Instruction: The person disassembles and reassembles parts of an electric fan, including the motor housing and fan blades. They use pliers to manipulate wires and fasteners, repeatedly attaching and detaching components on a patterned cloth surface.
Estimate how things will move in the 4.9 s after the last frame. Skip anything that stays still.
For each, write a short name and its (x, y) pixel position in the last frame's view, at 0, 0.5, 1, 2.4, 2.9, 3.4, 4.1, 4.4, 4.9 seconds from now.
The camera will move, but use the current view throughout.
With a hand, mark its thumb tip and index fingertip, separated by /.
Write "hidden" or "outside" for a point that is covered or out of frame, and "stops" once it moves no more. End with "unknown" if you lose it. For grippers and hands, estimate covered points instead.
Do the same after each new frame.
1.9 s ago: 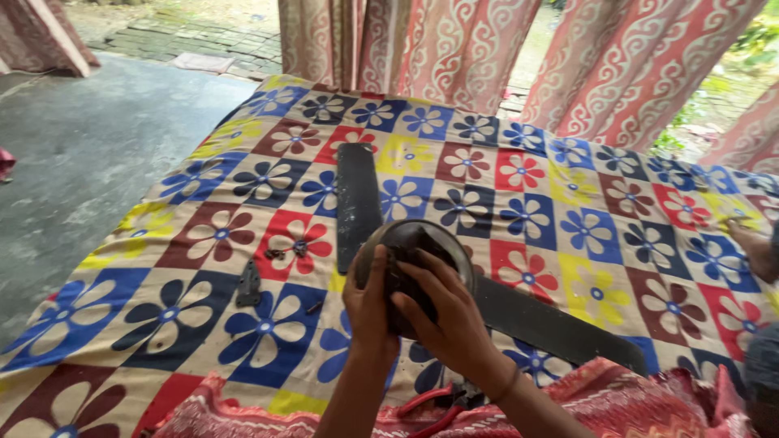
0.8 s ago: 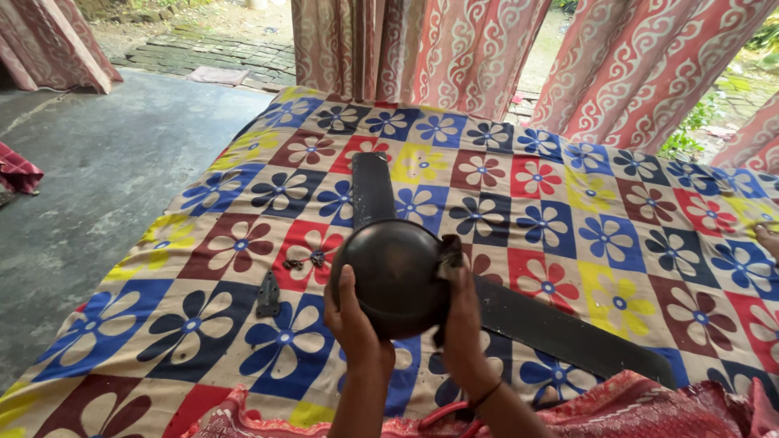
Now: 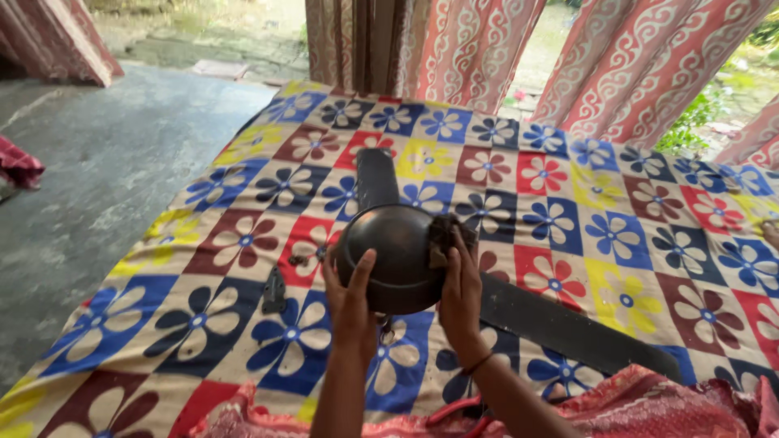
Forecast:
black fan motor housing with downrod: (392, 259) (422, 285) (420, 310) (426, 338) (420, 331) (408, 322) (418, 327) (420, 332) (418, 334)
dark cleaning rag: (447, 240) (443, 243) (382, 286) (438, 316) (447, 328) (410, 294) (448, 333) (419, 292) (413, 279)
left hand: (371, 258)/(339, 243) (412, 347)/(394, 276) (427, 310)/(416, 291) (396, 353)/(393, 354) (405, 356)/(393, 323) (420, 371)/(399, 323) (418, 374)/(388, 298) (422, 372)/(387, 298) (421, 368)/(390, 296)
right hand: (454, 251)/(454, 228) (437, 260)/(428, 236) (385, 347)/(365, 312) (437, 332)/(430, 312) (434, 354)/(436, 321) (406, 301)/(400, 288) (444, 340)/(440, 337) (425, 293)/(417, 277) (412, 297)/(403, 277)

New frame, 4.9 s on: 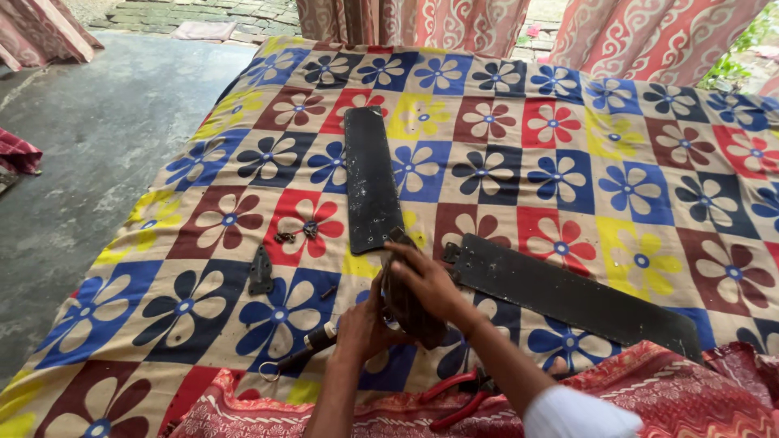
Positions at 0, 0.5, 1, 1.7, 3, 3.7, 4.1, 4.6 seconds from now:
dark cleaning rag: (399, 249) (443, 309) (502, 357) (567, 359) (546, 348) (552, 317) (446, 275) (428, 270)
red zigzag-patterned cloth: (475, 416) (475, 416) (475, 416) outside (453, 431) (483, 431) (464, 415) (464, 415)
left hand: (412, 338)/(380, 266) (414, 345)/(377, 269) (414, 350)/(371, 300) outside/(394, 417) (539, 391)/(512, 388) (509, 416)/(486, 409) (406, 352)/(383, 300) (409, 343)/(389, 309)
right hand: (397, 268)/(390, 247) (451, 298)/(436, 298) (482, 341)/(487, 337) (575, 356)/(562, 340) (546, 355)/(548, 346) (541, 307)/(542, 299) (452, 280)/(452, 251) (433, 269)/(419, 261)

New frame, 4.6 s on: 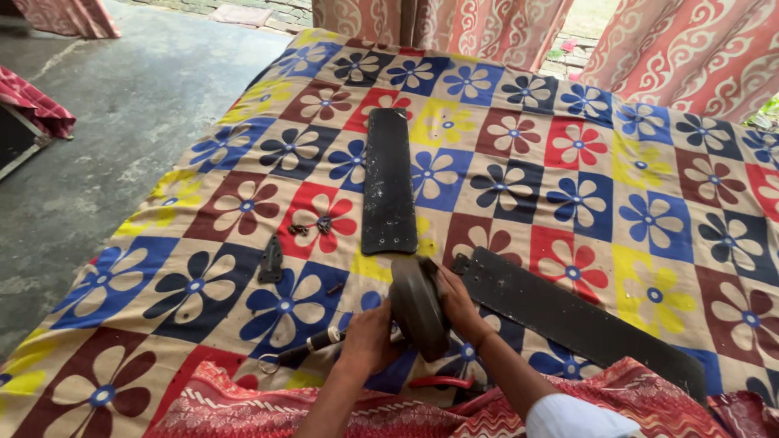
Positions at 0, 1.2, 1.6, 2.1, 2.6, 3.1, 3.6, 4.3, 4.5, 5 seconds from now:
black fan motor housing with downrod: (417, 308) (419, 318) (417, 321) (396, 269) (395, 270) (406, 279) (406, 291) (407, 276) (407, 268) (429, 258)
dark cleaning rag: (431, 274) (398, 269) (411, 293) (410, 285) (409, 278) (440, 334) (388, 279) (479, 326) (478, 319) (476, 308)
left hand: (406, 343)/(389, 308) (411, 351)/(396, 299) (404, 351)/(394, 323) (405, 307)/(369, 269) (406, 305)/(371, 275) (407, 313)/(380, 296) (409, 322)/(385, 302) (371, 311)/(379, 318) (373, 304)/(374, 301) (391, 276)/(396, 273)
right hand: (436, 273)/(423, 265) (390, 259)/(389, 265) (407, 331)/(401, 298) (405, 246)/(400, 232) (413, 267)/(404, 249) (440, 283)/(430, 278) (376, 257)/(374, 241) (471, 284)/(469, 296) (470, 280)/(466, 285) (479, 275)/(479, 287)

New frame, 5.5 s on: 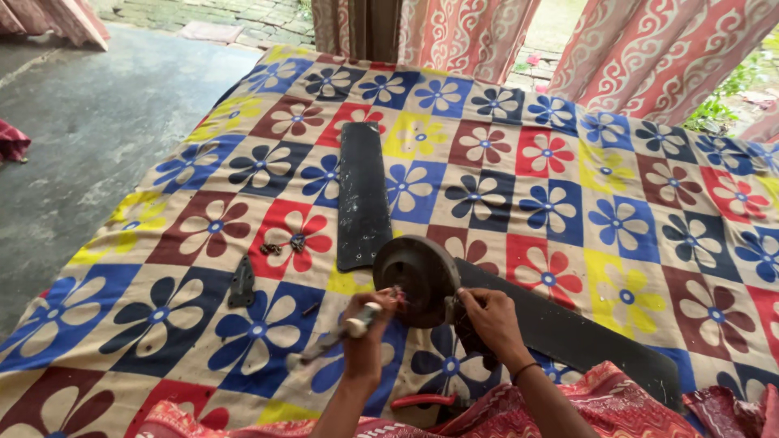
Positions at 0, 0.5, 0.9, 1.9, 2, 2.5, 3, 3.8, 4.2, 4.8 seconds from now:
black fan motor housing with downrod: (415, 281) (397, 365) (378, 352) (389, 347) (392, 347) (394, 345) (407, 347) (415, 353) stops
dark cleaning rag: (470, 328) (470, 323) (416, 301) (422, 324) (426, 323) (431, 340) (391, 399) (402, 388) (428, 400) (421, 299)
left hand: (390, 305)/(384, 306) (411, 311)/(395, 326) (418, 309)/(406, 316) (356, 314)/(347, 316) (357, 313)/(346, 318) (353, 320)/(349, 322) (362, 320)/(362, 314) (358, 331)/(371, 320) (365, 318)/(366, 323) (371, 316)/(370, 318)
right hand: (463, 288)/(463, 290) (472, 287)/(473, 281) (405, 341)/(400, 315) (433, 329)/(426, 317) (429, 321)/(428, 310) (428, 335)/(425, 325) (393, 387)/(390, 374) (407, 431)/(392, 410) (435, 392)/(430, 382) (423, 299)/(421, 292)

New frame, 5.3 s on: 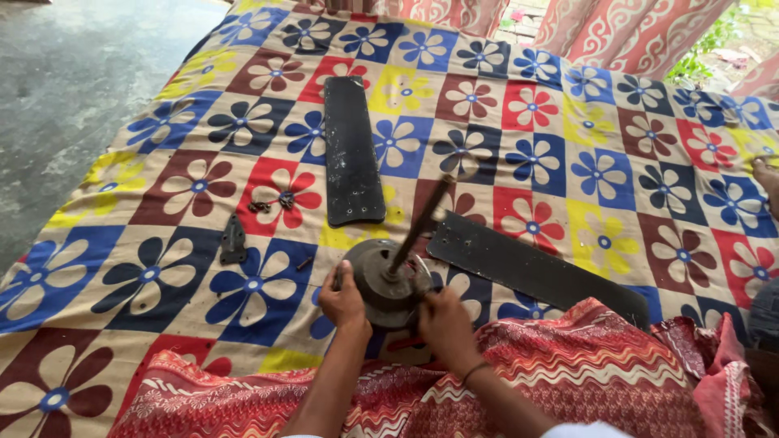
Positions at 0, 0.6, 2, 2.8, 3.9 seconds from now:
black fan motor housing with downrod: (383, 283) (381, 279) (377, 290) (376, 295) (387, 265)
dark cleaning rag: (425, 297) (426, 266) (418, 286) (422, 263) (431, 261)
left hand: (344, 264)/(344, 265) (326, 267)/(333, 267) (314, 266)/(337, 259) (350, 253)/(344, 260) (374, 274)/(354, 237)
right hand: (422, 303)/(425, 302) (414, 270)/(415, 272) (423, 271)/(419, 292) (417, 269)/(420, 268) (426, 262)/(437, 268)

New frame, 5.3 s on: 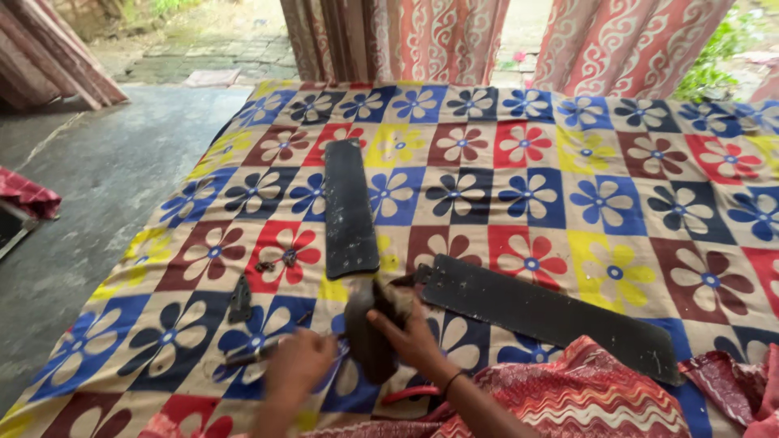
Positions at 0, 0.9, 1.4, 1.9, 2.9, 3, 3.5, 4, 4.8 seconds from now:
black fan motor housing with downrod: (371, 331) (364, 309) (371, 339) (378, 319) (374, 316) (369, 313) (381, 322) (375, 320) (375, 316)
dark cleaning rag: (392, 301) (369, 278) (360, 278) (406, 297) (389, 329) (379, 307) (396, 294) (355, 275) (404, 368)
left hand: (327, 335)/(320, 348) (357, 339)/(348, 339) (360, 357)/(356, 358) (360, 342)/(351, 343) (367, 332)/(352, 334) (363, 339)/(349, 331) (360, 338)/(350, 338) (362, 342)/(350, 340) (348, 324)/(344, 325)
right hand: (371, 312)/(383, 293) (346, 317)/(345, 290) (363, 285)/(349, 274) (404, 311)/(397, 299) (364, 363)/(365, 321) (359, 342)/(356, 305) (398, 284)/(386, 292) (357, 268)/(347, 257) (380, 338)/(388, 320)

